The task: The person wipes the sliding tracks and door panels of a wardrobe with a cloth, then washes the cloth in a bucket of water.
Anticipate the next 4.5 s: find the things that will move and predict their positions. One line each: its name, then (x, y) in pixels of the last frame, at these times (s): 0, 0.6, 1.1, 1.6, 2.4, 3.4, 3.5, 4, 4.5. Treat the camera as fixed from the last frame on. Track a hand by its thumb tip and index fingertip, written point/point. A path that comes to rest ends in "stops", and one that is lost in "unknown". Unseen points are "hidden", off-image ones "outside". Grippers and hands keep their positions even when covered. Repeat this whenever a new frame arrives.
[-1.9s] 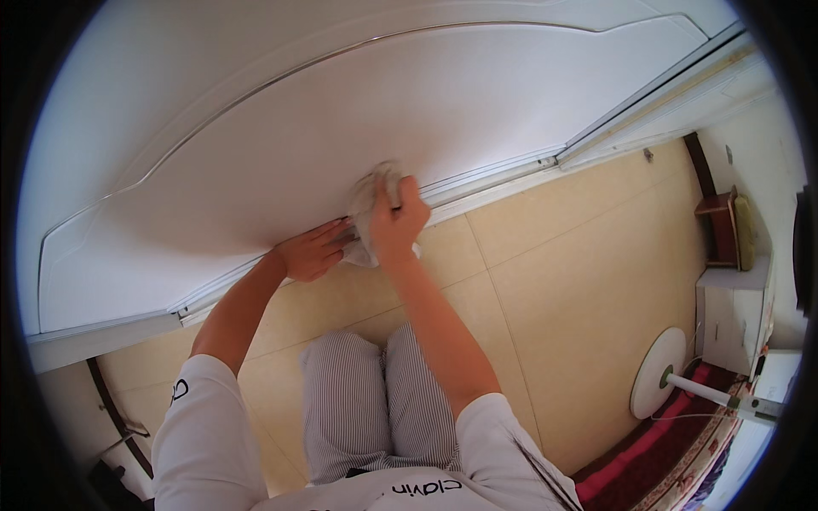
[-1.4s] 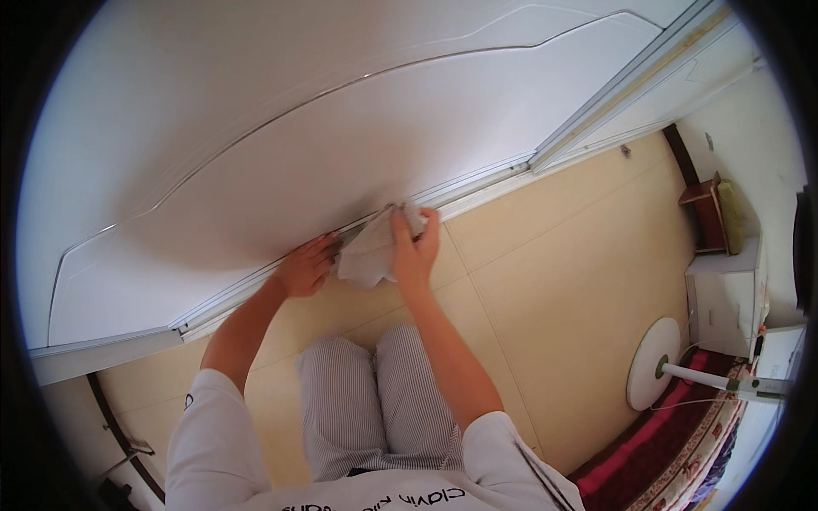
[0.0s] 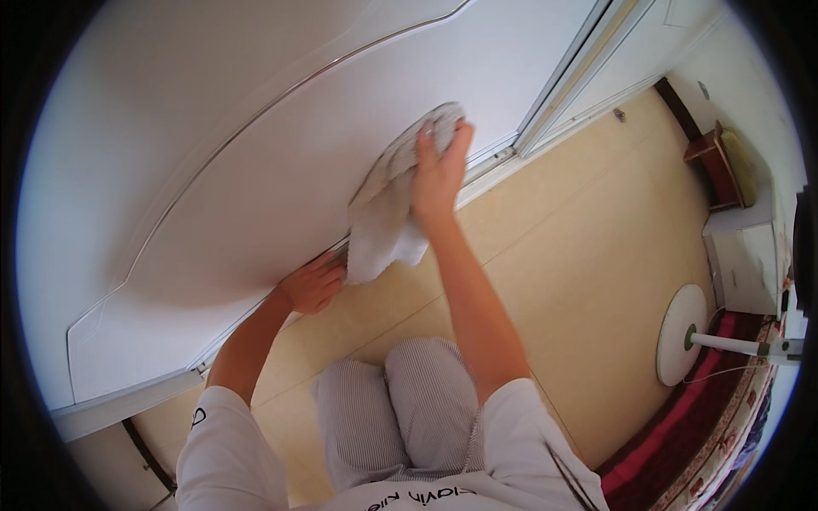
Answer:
grey cleaning cloth: (390, 198) (376, 197) (333, 227) (290, 224) (330, 294) (328, 244) (321, 239) (329, 247) (324, 242)
left hand: (330, 296)/(335, 284) (329, 295)/(334, 284) (327, 296)/(335, 285) (336, 301)/(338, 289) (317, 328)/(294, 294) (316, 237)/(323, 241) (309, 236)/(317, 241) (312, 238)/(318, 242) (310, 229)/(314, 232)
right hand: (414, 136)/(432, 131) (405, 149)/(424, 143) (346, 193)/(357, 178) (285, 198)/(304, 181) (331, 311)/(337, 280) (328, 230)/(338, 231) (324, 228)/(334, 230) (326, 229)/(336, 234) (325, 219)/(335, 227)

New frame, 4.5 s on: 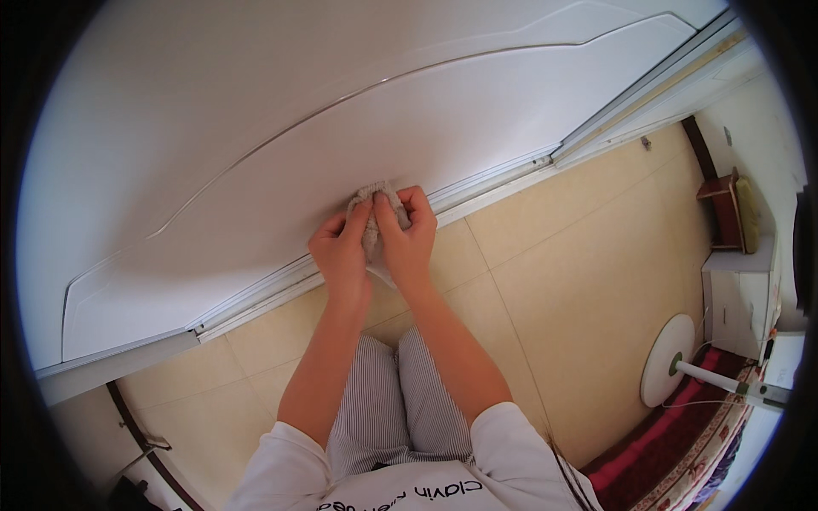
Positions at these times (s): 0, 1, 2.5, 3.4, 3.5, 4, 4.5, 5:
grey cleaning cloth: (374, 220) (384, 237) (355, 236) (396, 235) (389, 236) (391, 230) (427, 243) (434, 205)
left hand: (362, 204)/(365, 208) (370, 201)/(373, 213) (351, 230)/(349, 210) (381, 223)/(377, 227) (371, 216)/(367, 219) (372, 215)/(370, 218) (421, 246)/(413, 239) (426, 211)/(417, 215)
right hand: (380, 197)/(387, 207) (389, 196)/(394, 207) (368, 203)/(381, 194) (402, 202)/(411, 204) (400, 197)/(409, 200) (398, 200)/(403, 202) (436, 231)/(446, 229) (442, 201)/(446, 211)

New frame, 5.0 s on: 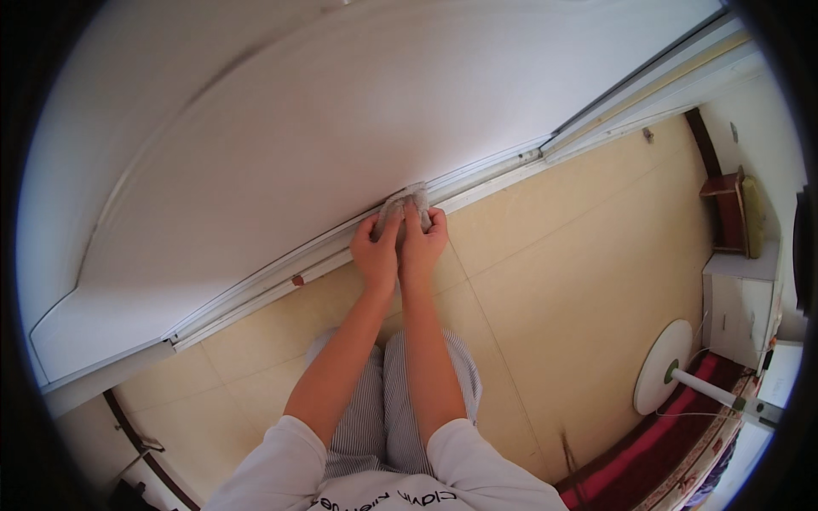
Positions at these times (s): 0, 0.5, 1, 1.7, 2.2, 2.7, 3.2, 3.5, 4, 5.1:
grey cleaning cloth: (403, 207) (397, 209) (403, 218) (404, 212) (448, 216) (410, 202) (432, 202) (422, 205) (424, 207) (434, 212)
left hand: (392, 215)/(384, 218) (384, 209)/(383, 217) (393, 214)/(388, 221) (394, 211)/(391, 221) (434, 221)/(428, 228) (384, 211)/(383, 213) (376, 231)/(378, 207) (368, 234)/(370, 210) stops
right hand: (411, 203)/(416, 214) (409, 193)/(416, 209) (411, 197)/(419, 208) (414, 191)/(422, 208) (455, 194)/(462, 206) (437, 178)/(441, 194) (459, 170)/(465, 184) (451, 172)/(456, 186) (457, 173)/(465, 181) (463, 169)/(468, 182)

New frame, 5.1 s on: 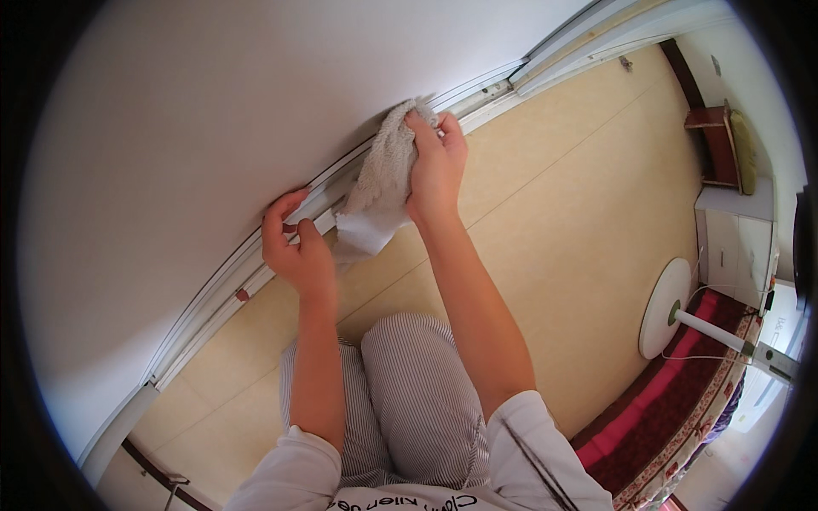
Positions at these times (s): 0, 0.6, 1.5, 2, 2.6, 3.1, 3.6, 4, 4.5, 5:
grey cleaning cloth: (382, 179) (389, 179) (418, 177) (367, 196) (448, 144) (425, 158) (421, 157) (446, 136) (464, 129) (462, 123)
left hand: (302, 224)/(299, 195) (305, 226)/(303, 198) (315, 221)/(313, 191) (314, 223)/(310, 192) (390, 191)/(420, 153) (354, 218)/(384, 192) (338, 233)/(359, 218) (334, 237)/(337, 239) (387, 268)/(418, 246) (362, 229)/(387, 212)
right hand: (413, 115)/(422, 131) (411, 118)/(422, 136) (443, 108)/(454, 113) (380, 158)/(392, 153) (498, 73)/(500, 82) (446, 103)/(457, 116) (439, 94)/(446, 109) (501, 70)/(494, 79) (523, 65)/(508, 73) (519, 57)/(505, 65)

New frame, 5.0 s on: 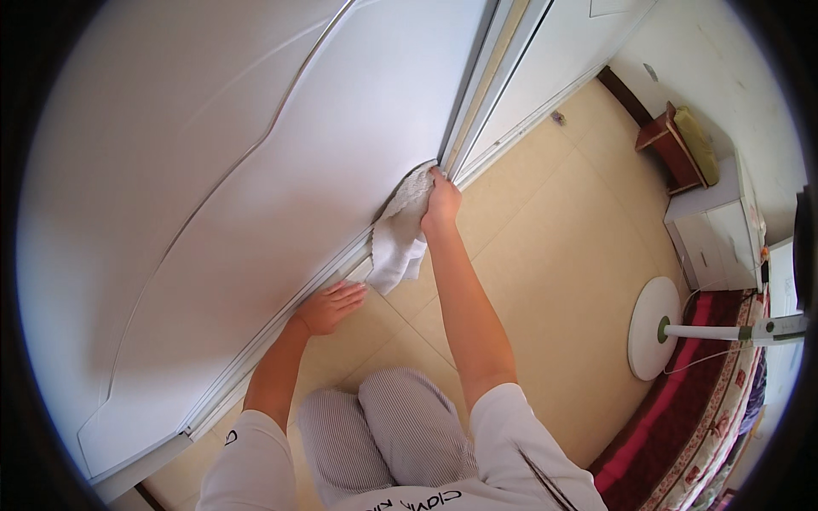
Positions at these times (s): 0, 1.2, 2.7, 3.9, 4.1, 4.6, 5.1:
grey cleaning cloth: (401, 230) (328, 246) (325, 280) (320, 281) (315, 282) (339, 282) (325, 277)
left hand: (346, 314)/(362, 300) (346, 316)/(361, 302) (344, 313)/(356, 299) (350, 314)/(359, 302) (347, 313)/(356, 301) (350, 317)/(357, 305) (315, 277)/(311, 277)
right hand: (433, 168)/(426, 176) (344, 214)/(359, 236) (330, 237)/(334, 248) (321, 244)/(335, 263) (318, 243)/(330, 265) (343, 240)/(353, 259) (332, 260)/(332, 267)

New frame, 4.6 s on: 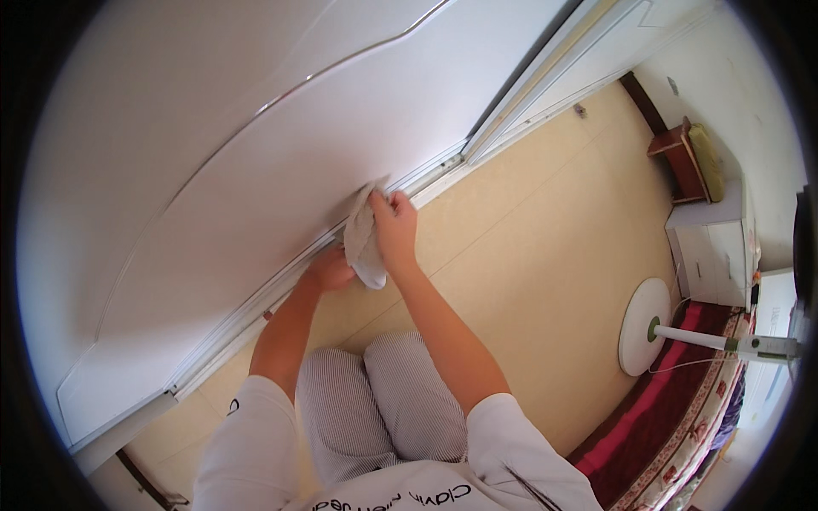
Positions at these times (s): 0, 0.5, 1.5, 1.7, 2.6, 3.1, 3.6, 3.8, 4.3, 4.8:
grey cleaning cloth: (364, 235) (350, 228) (375, 207) (371, 199) (371, 195) (395, 192) (373, 208) (379, 215) (376, 224) (367, 224)
left hand: (359, 277)/(368, 265) (344, 225)/(337, 225) (374, 207)/(363, 210) (371, 207)/(360, 213) (363, 198)/(355, 199) (375, 217)/(372, 206) (361, 241)/(358, 222) (354, 243)/(354, 226) (328, 266)/(341, 257) (323, 287)/(329, 283)
right hand: (375, 192)/(381, 213) (358, 213)/(357, 219) (382, 190)/(382, 196) (381, 184)/(380, 194) (381, 184)/(381, 200) (400, 187)/(416, 184) (379, 200)/(382, 201) (391, 196)/(394, 196) (398, 192)/(400, 194) (383, 197)/(388, 199)

